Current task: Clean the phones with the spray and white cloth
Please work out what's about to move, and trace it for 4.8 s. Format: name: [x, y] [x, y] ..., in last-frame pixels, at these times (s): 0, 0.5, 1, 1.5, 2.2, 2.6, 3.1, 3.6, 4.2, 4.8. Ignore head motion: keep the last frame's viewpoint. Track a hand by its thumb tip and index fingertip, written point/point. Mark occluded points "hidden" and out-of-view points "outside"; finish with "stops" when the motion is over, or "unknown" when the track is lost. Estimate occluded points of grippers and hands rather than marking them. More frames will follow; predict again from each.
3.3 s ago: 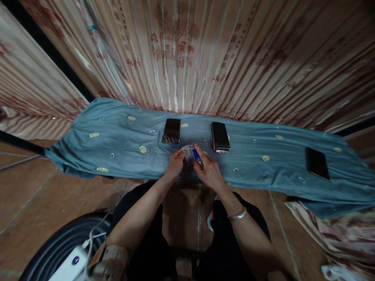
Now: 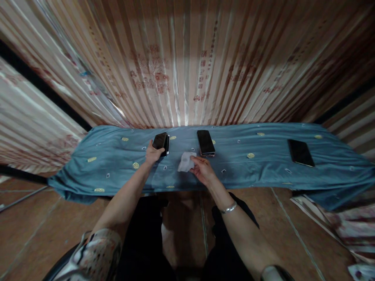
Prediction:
white cloth: [187, 162] [193, 155] [195, 151] [180, 163] [190, 155] [196, 152] [196, 156] [183, 153] [169, 169] [178, 160]
green-backed smartphone: hidden [175, 159] [187, 168] [181, 168] [185, 171] [186, 169] [182, 167] [179, 168] [174, 159] [180, 168]
right hand: [189, 157]/[189, 158] [194, 154]/[195, 152] [199, 151]/[193, 147] [186, 166]/[176, 160] [194, 157]/[187, 151] [199, 155]/[192, 154] [197, 157]/[191, 152] [188, 161]/[181, 150] [177, 176]/[166, 166] [185, 170]/[176, 158]

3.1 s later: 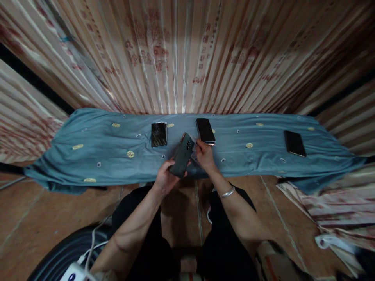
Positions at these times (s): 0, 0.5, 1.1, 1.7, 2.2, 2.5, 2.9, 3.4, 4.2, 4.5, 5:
white cloth: [195, 145] [182, 141] [168, 157] [178, 149] [167, 161] [165, 163] [170, 154] [178, 141] [181, 146] [176, 153] [163, 164]
green-backed smartphone: [182, 155] [179, 157] [173, 148] [179, 157] [172, 149] [169, 148] [176, 149] [178, 160] [174, 155] [172, 155] [171, 149]
left hand: [176, 161]/[182, 155] [171, 152]/[180, 155] [160, 149]/[175, 151] [170, 151]/[180, 150] [158, 151]/[176, 152] [153, 149]/[173, 151] [165, 154]/[175, 150] [170, 156]/[179, 153] [164, 154]/[175, 153] [161, 153]/[174, 151] [156, 153]/[174, 152]
right hand: [196, 146]/[190, 140] [187, 150]/[180, 138] [176, 165]/[165, 155] [184, 159]/[175, 146] [173, 171]/[163, 161] [172, 174]/[161, 164] [173, 164]/[169, 150] [179, 149]/[179, 137] [185, 153]/[179, 143] [180, 160]/[173, 149] [170, 172]/[159, 160]

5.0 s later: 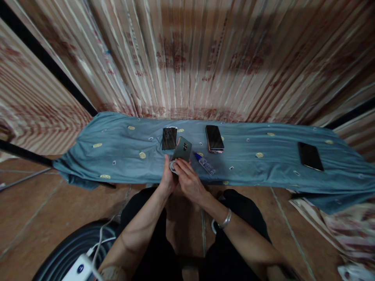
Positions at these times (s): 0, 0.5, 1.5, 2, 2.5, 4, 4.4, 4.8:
white cloth: [173, 166] [186, 152] [191, 149] [184, 155] [167, 169] [190, 149] [195, 147] [187, 165]
green-backed smartphone: [182, 153] [187, 164] [183, 159] [178, 157] [175, 151] [187, 163] [190, 164] [194, 155]
left hand: [168, 155]/[184, 156] [180, 159]/[190, 155] [173, 157]/[186, 157] [168, 155]/[179, 155] [162, 152]/[179, 152] [181, 159]/[190, 157] [183, 158]/[190, 156] [179, 154]/[190, 155]
right hand: [179, 175]/[170, 162] [192, 159]/[184, 147] [195, 156]/[189, 146] [189, 164]/[182, 153] [176, 176]/[165, 165] [195, 157]/[190, 142] [198, 155]/[194, 140] [193, 170]/[183, 159]

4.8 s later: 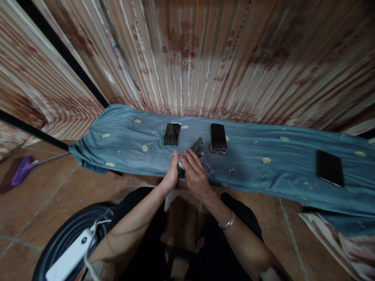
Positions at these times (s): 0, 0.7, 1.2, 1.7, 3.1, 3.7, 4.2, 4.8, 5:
white cloth: [182, 162] [197, 152] [209, 147] [210, 147] [189, 155] [187, 153] [179, 160] [173, 165] [172, 167]
green-backed smartphone: [192, 153] [191, 165] [193, 162] [193, 159] [185, 153] [185, 154] [194, 148] [181, 151] [180, 150]
left hand: [176, 150]/[188, 153] [189, 159]/[195, 166] [187, 158]/[196, 165] [185, 156]/[196, 157] [174, 149]/[187, 149] [175, 150]/[188, 148] [177, 153]/[189, 149] [168, 146]/[185, 156] [164, 147]/[183, 150]
right hand: [187, 169]/[178, 156] [200, 156]/[197, 142] [209, 151]/[207, 139] [211, 151]/[209, 140] [193, 165]/[189, 148] [189, 162]/[187, 145] [181, 165]/[177, 149] [178, 171]/[167, 164] [179, 173]/[168, 168]

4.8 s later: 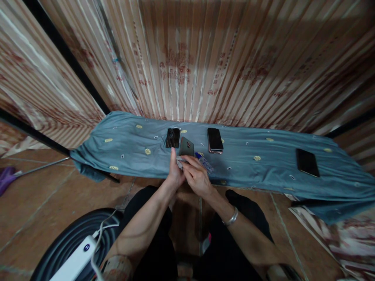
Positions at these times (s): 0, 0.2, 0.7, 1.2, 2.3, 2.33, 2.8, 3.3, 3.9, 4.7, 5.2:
white cloth: [180, 162] [179, 164] [183, 168] [193, 164] [207, 143] [208, 143] [211, 146] [203, 150] [192, 160] [183, 162] [199, 149]
green-backed smartphone: [186, 151] [184, 150] [185, 150] [183, 148] [201, 164] [201, 164] [198, 159] [194, 157] [187, 151] [193, 149] [197, 162]
left hand: [174, 147]/[190, 154] [170, 148]/[188, 150] [171, 147]/[192, 149] [172, 147]/[187, 146] [195, 158]/[204, 158] [194, 158]/[204, 158] [186, 154]/[200, 156] [184, 153]/[195, 153] [178, 150]/[187, 148] [177, 148]/[194, 153] [193, 157]/[198, 160]
right hand: [185, 167]/[174, 161] [185, 169]/[176, 165] [189, 172]/[180, 170] [198, 167]/[190, 166] [214, 150]/[207, 140] [214, 150]/[208, 140] [214, 152]/[208, 143] [207, 157]/[201, 148] [197, 166]/[189, 159] [188, 173]/[179, 162] [203, 157]/[195, 147]

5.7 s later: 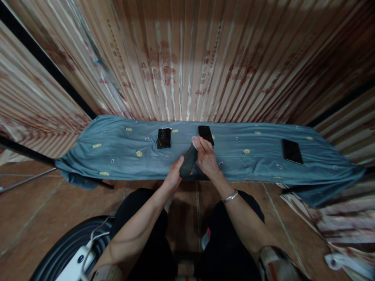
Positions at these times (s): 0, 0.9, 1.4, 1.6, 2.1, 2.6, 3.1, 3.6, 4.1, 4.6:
white cloth: [195, 143] [187, 151] [172, 168] [171, 169] [181, 157] [194, 144] [196, 144] stops
green-backed smartphone: [189, 160] [184, 158] [184, 149] [183, 150] [185, 154] [188, 160] [186, 158] [185, 156] [183, 155] [186, 156]
left hand: [183, 156]/[190, 158] [172, 152]/[187, 153] [167, 150]/[185, 152] [165, 150]/[185, 152] [173, 151]/[185, 152] [180, 155]/[192, 156] [176, 153]/[189, 154] [174, 153]/[188, 153] [172, 151]/[185, 152] [179, 153]/[189, 156]
right hand: [199, 150]/[192, 138] [192, 158]/[183, 147] [178, 175]/[168, 165] [178, 176]/[167, 168] [187, 163]/[178, 154] [198, 151]/[192, 141] [199, 151]/[194, 141] [199, 153]/[194, 143] [199, 154]/[192, 144] [200, 152]/[195, 142]

